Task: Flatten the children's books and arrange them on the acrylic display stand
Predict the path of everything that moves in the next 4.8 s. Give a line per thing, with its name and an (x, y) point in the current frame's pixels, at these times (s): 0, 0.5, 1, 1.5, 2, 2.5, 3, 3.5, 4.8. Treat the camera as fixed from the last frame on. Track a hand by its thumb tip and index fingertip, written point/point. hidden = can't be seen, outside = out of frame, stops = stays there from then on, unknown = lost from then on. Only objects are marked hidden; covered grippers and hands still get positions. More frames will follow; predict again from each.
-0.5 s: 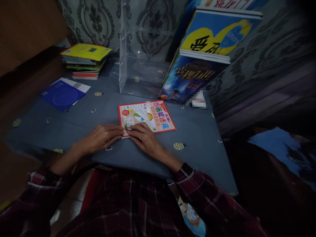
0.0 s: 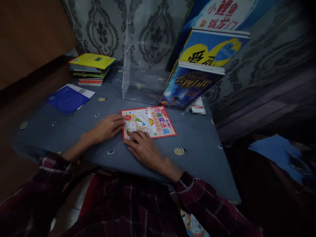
red-bordered children's picture book: (148, 123) (142, 127) (139, 128) stops
left hand: (123, 127)/(127, 125) (119, 128)/(117, 128) (134, 148)/(133, 144) (149, 154)/(153, 146) (148, 161)/(152, 152) (150, 169)/(150, 155) (141, 170)/(144, 156) (131, 166)/(136, 153) (123, 127)/(128, 120)
right hand: (128, 146)/(123, 142) (134, 159)/(130, 156) (155, 161)/(148, 153) (156, 157)/(148, 148) (157, 163)/(148, 154) (154, 168)/(147, 156) (154, 168)/(147, 156) (154, 168)/(147, 157) (151, 150)/(144, 148)

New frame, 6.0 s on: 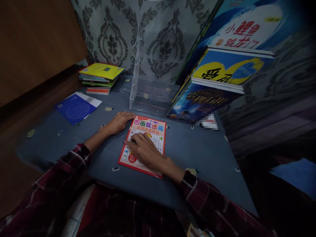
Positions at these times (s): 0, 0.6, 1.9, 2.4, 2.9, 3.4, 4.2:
red-bordered children's picture book: (145, 143) (145, 143) (145, 143) (147, 144) (154, 143) (173, 129) (169, 125)
left hand: (126, 120)/(137, 117) (124, 120)/(135, 110) (129, 140)/(132, 135) (136, 134)/(133, 133) (141, 132)/(140, 129) (147, 124)/(149, 119) (146, 116)/(144, 118)
right hand: (129, 146)/(124, 143) (134, 125)/(132, 122) (149, 131)/(144, 125) (158, 146)/(155, 136) (167, 141)/(164, 130) (194, 140)/(183, 131) (194, 125)/(182, 120)

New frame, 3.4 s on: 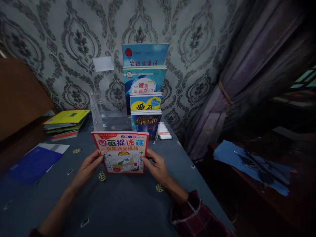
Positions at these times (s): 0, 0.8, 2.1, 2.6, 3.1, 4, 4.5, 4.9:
red-bordered children's picture book: (122, 153) (116, 152) (109, 142) (109, 161) (106, 157) (105, 140) (105, 129) (103, 120)
left hand: (104, 156)/(109, 150) (101, 150)/(104, 151) (97, 148)/(99, 141) (95, 151)/(98, 147) (94, 150)/(96, 144) (91, 144)/(95, 141) (92, 134)/(97, 131) (90, 126)/(95, 126)
right hand: (141, 157)/(135, 152) (134, 146)/(130, 144) (124, 143)/(121, 142) (125, 158)/(124, 149) (123, 157)/(122, 145) (121, 142)/(120, 136) (119, 130)/(119, 128) (118, 123)/(119, 121)

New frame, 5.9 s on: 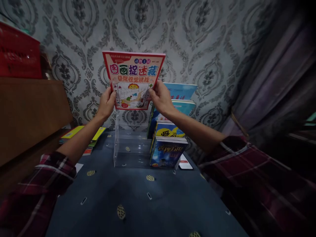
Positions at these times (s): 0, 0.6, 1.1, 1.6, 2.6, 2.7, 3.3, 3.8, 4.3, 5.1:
red-bordered children's picture book: (133, 82) (131, 90) (134, 95) (133, 99) (133, 102) (132, 102) (133, 103) stops
left hand: (116, 90)/(119, 89) (118, 96)/(120, 97) (122, 98)/(122, 101) (123, 103)/(122, 106) (122, 106)/(125, 105) (122, 106)/(125, 105) (122, 101)/(124, 102) (122, 98)/(124, 105) (122, 98)/(125, 105) (124, 100)/(127, 104)
right hand: (147, 88)/(146, 82) (146, 91)/(144, 89) (146, 84)/(149, 76) (144, 84)/(143, 77) (146, 91)/(143, 84) (146, 89)/(143, 83) (151, 89)/(147, 81) (155, 90)/(151, 84) (164, 86)/(159, 84) (163, 85)/(158, 83)

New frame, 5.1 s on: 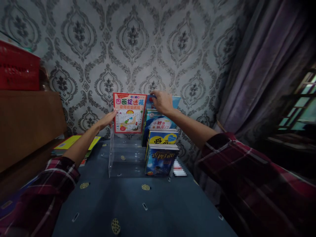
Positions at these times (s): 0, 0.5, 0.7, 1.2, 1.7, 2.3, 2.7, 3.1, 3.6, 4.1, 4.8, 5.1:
thin yellow book: (74, 143) (74, 143) (74, 143) (74, 143) (74, 143) (74, 143) (74, 143) (74, 143) (79, 143) (79, 146) (79, 152) (80, 153)
left hand: (119, 110)/(122, 114) (120, 111)/(122, 114) (120, 110)/(122, 115) (120, 111)/(122, 114) (120, 112)/(122, 112) (121, 115)/(122, 115) (118, 117)/(119, 115) (102, 134)/(101, 134) (91, 149)/(91, 146) (86, 156)/(87, 154) (80, 168)/(84, 159) (73, 169)/(79, 155)
right hand: (153, 97)/(149, 95) (152, 97)/(148, 95) (150, 98)/(146, 94) (145, 96)/(144, 95) (146, 97)/(144, 95) (147, 100)/(144, 97) (146, 103)/(143, 95) (138, 146)/(128, 141) (128, 203)/(119, 203) (128, 205)/(122, 205) stops

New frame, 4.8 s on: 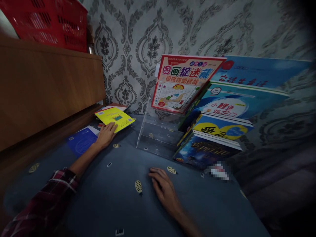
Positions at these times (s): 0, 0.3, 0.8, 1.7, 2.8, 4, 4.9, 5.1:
thin yellow book: (115, 118) (115, 120) (115, 120) (114, 122) (112, 124) (113, 120) (111, 128) (111, 134)
thin dark blue book: (82, 141) (82, 141) (82, 141) (82, 141) (82, 141) (91, 137) (85, 135) (85, 135)
left hand: (115, 133)/(117, 126) (109, 132)/(114, 122) (109, 131)/(113, 123) (108, 134)/(112, 128) (104, 140)/(103, 128) (103, 142)/(93, 136) (99, 137)/(108, 131) (98, 143)/(106, 139)
right hand: (153, 178)/(146, 176) (153, 179)/(146, 176) (153, 179)/(146, 176) (152, 179)/(147, 176) (117, 134)/(118, 133) (125, 128)/(124, 126) (115, 142)/(116, 139) (116, 147)/(118, 145)

